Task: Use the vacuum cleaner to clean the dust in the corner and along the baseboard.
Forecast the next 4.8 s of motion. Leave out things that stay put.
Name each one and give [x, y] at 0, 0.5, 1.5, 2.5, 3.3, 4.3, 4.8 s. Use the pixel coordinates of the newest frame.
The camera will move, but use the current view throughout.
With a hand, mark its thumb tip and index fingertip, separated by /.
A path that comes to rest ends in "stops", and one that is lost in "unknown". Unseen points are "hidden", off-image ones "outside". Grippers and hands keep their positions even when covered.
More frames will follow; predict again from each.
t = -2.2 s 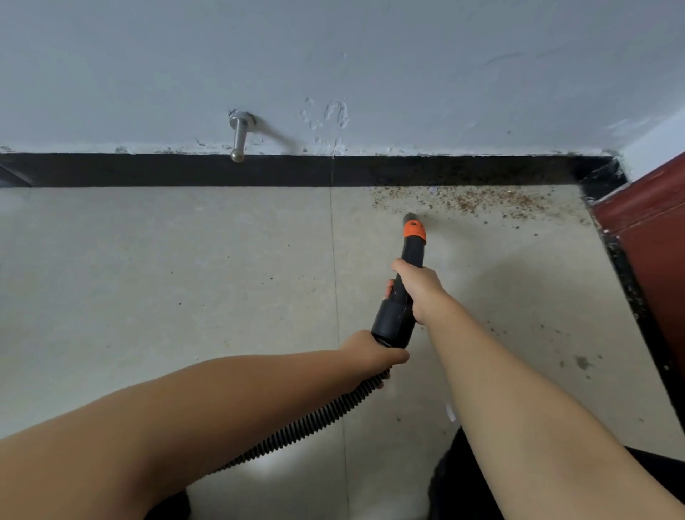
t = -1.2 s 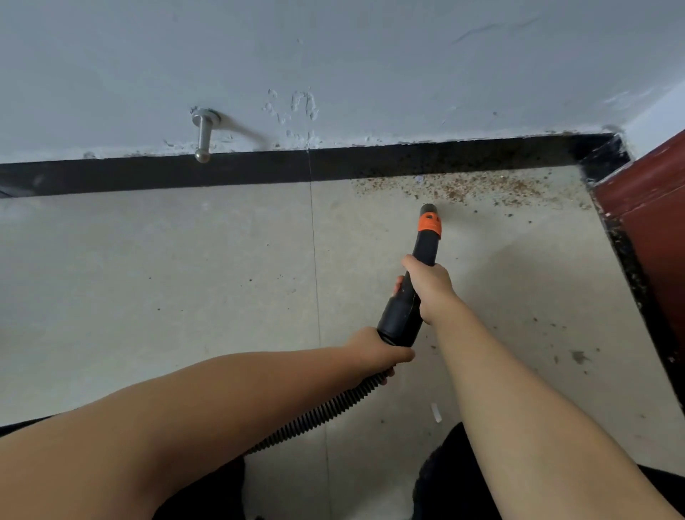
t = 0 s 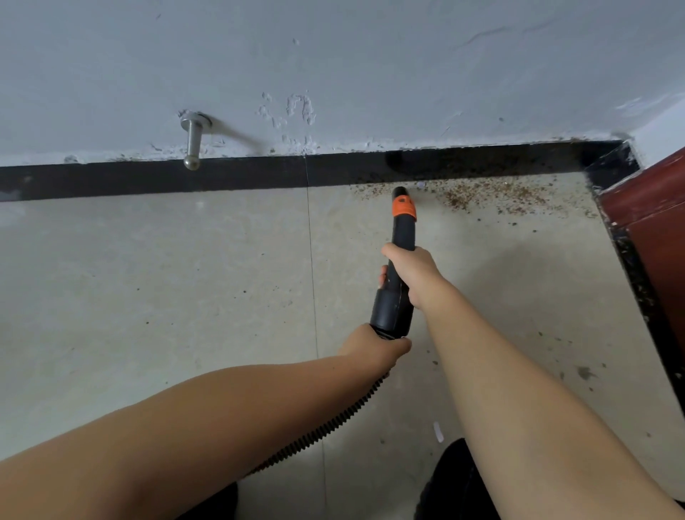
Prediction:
ribbed vacuum hose with black and orange nozzle: [392, 311] [408, 302] [381, 301] [398, 333] [429, 382] [469, 335] [487, 335]
left hand: [409, 343]/[397, 339] [419, 333]/[407, 326] [400, 335]/[388, 329] [418, 366]/[411, 368] [451, 424]/[439, 424] [485, 372]/[465, 362] [521, 370]/[499, 375]
right hand: [381, 256]/[388, 257] [403, 248]/[411, 249] [357, 250]/[363, 251] [371, 275]/[379, 276] [395, 313]/[403, 315] [464, 277]/[470, 278] [461, 280]/[466, 281]

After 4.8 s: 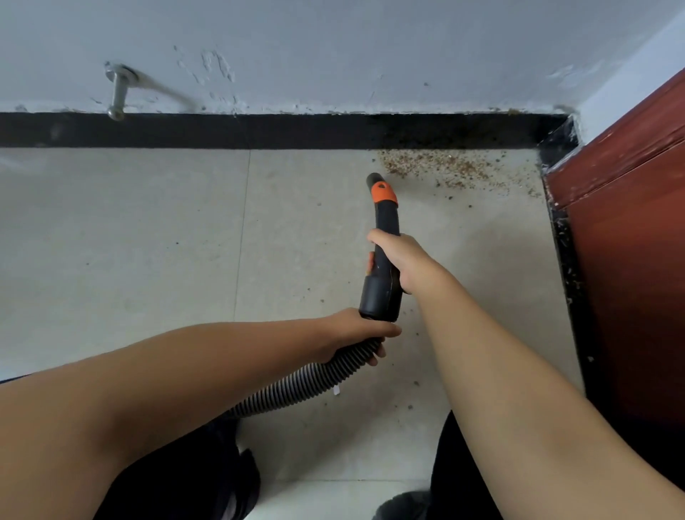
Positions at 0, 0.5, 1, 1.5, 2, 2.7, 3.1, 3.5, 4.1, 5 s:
ribbed vacuum hose with black and orange nozzle: [381, 297] [410, 275] [406, 279] [392, 273] [413, 254] [389, 251] [382, 251] [389, 272] [415, 289] [396, 316]
left hand: [401, 330]/[386, 335] [419, 308]/[402, 304] [418, 311]/[403, 308] [404, 304]/[393, 301] [417, 285]/[402, 279] [398, 281]/[389, 277] [393, 282]/[385, 280] [402, 304]/[394, 301] [425, 323]/[412, 315] [391, 350]/[382, 339]
right hand: [366, 243]/[373, 246] [409, 225]/[416, 229] [399, 227]/[404, 231] [381, 220]/[388, 223] [416, 206]/[421, 211] [378, 202]/[385, 204] [365, 202]/[370, 207] [368, 222]/[373, 224] [401, 236]/[407, 239] [418, 265]/[424, 270]

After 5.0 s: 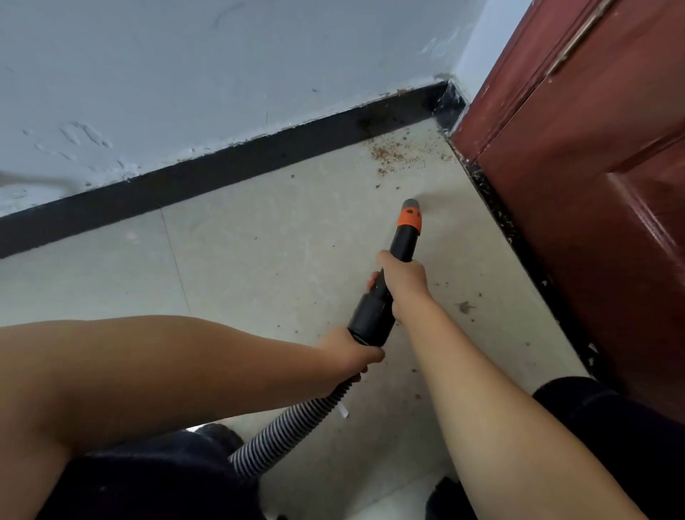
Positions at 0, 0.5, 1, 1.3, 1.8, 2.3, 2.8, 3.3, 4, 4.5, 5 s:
ribbed vacuum hose with black and orange nozzle: [372, 318] [381, 300] [368, 281] [363, 280] [387, 262] [387, 257] [416, 239] [425, 224] [440, 226] [419, 253] [423, 223]
left hand: [381, 353]/[369, 346] [388, 335]/[379, 328] [377, 313]/[367, 306] [376, 312]/[367, 308] [402, 292]/[389, 293] [398, 286]/[388, 285] [420, 266]/[411, 261] [434, 250]/[426, 244] [448, 252]/[442, 247] [436, 283]/[426, 278] [434, 248]/[425, 242]
right hand: [374, 262]/[381, 264] [383, 244]/[391, 249] [365, 227]/[372, 230] [352, 224]/[358, 228] [385, 213]/[392, 216] [383, 208]/[389, 213] [417, 192]/[423, 198] [420, 177]/[426, 183] [429, 177]/[435, 183] [394, 202]/[402, 207] [413, 177]/[420, 181]

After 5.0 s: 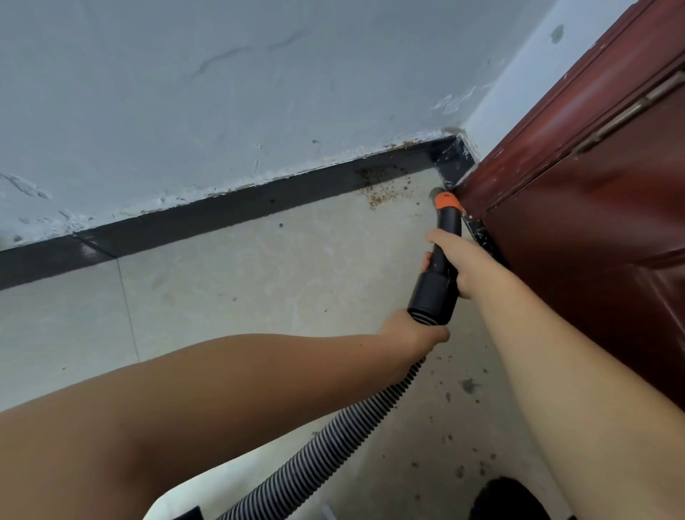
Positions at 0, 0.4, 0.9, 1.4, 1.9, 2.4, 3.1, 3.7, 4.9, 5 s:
ribbed vacuum hose with black and orange nozzle: [432, 298] [426, 302] [402, 321] [412, 277] [395, 318] [428, 323] [399, 310] [434, 343] [381, 309] [358, 324]
left hand: [447, 333]/[435, 323] [447, 338]/[435, 331] [422, 357]/[413, 356] [424, 311]/[413, 305] [415, 356]/[403, 349] [440, 366]/[426, 350] [411, 347]/[405, 346] [446, 391]/[430, 375] [397, 347]/[385, 340] [376, 365]/[365, 358]
right hand: [420, 241]/[427, 246] [398, 243]/[405, 249] [368, 263]/[377, 265] [399, 223]/[407, 228] [365, 255]/[377, 261] [416, 261]/[424, 269] [370, 247]/[381, 256] [424, 278]/[432, 289] [366, 251]/[372, 254] [340, 265]/[348, 269]

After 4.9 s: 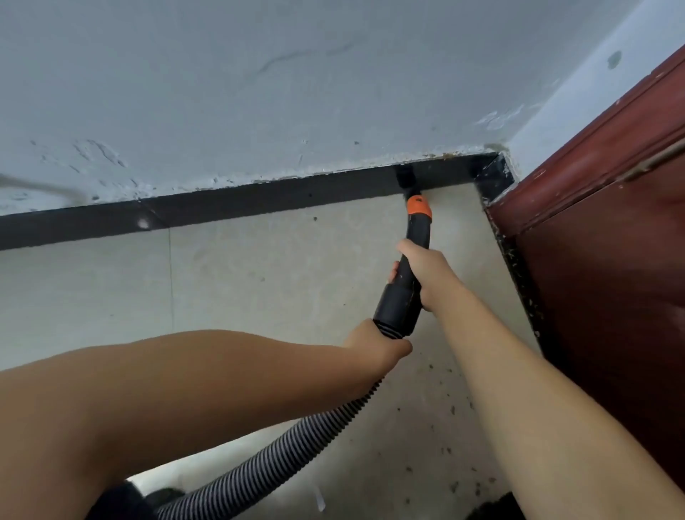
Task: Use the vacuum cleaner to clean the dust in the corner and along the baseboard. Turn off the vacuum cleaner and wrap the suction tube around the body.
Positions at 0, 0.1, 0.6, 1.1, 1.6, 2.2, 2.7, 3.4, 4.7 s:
ribbed vacuum hose with black and orange nozzle: [397, 309] [372, 320] [349, 344] [423, 366] hidden hidden hidden hidden hidden
left hand: [406, 347]/[396, 339] [384, 360]/[374, 352] [367, 391]/[354, 381] [434, 433]/[419, 417] unknown
right hand: [390, 252]/[396, 256] [364, 261]/[370, 266] [329, 283]/[335, 289] [420, 277]/[428, 290] unknown

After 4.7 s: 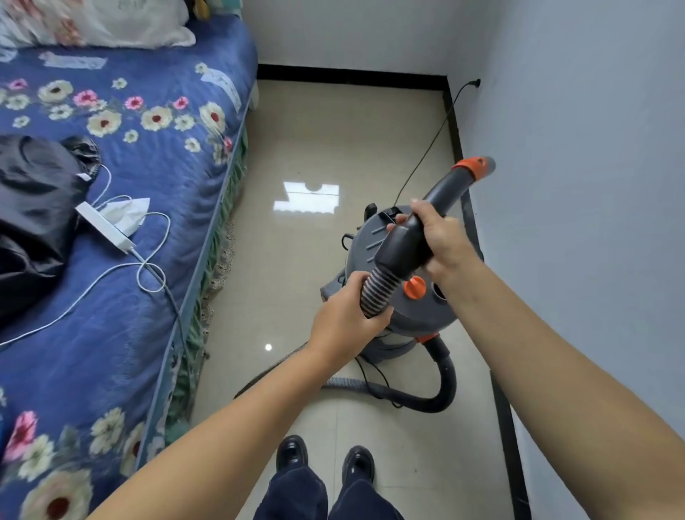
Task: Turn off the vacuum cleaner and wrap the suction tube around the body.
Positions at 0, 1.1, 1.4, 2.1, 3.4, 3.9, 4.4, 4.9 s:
ribbed vacuum hose with black and orange nozzle: [401, 252] [559, 38] [481, 98] [470, 170] [389, 207] [387, 213] [387, 214] [390, 220]
left hand: [390, 307]/[377, 285] [334, 221]/[323, 198] [358, 163]/[352, 143] [441, 181]/[441, 164] [385, 208]/[380, 205] [381, 213]/[377, 199] [380, 219]/[378, 208] [382, 217]/[378, 208]
right hand: [404, 206]/[406, 214] [682, 60]/outside [582, 223]/[603, 221] [491, 183]/[494, 176] [393, 206]/[393, 206] [391, 214]/[391, 214] [396, 214]/[388, 209] [396, 219]/[400, 222]

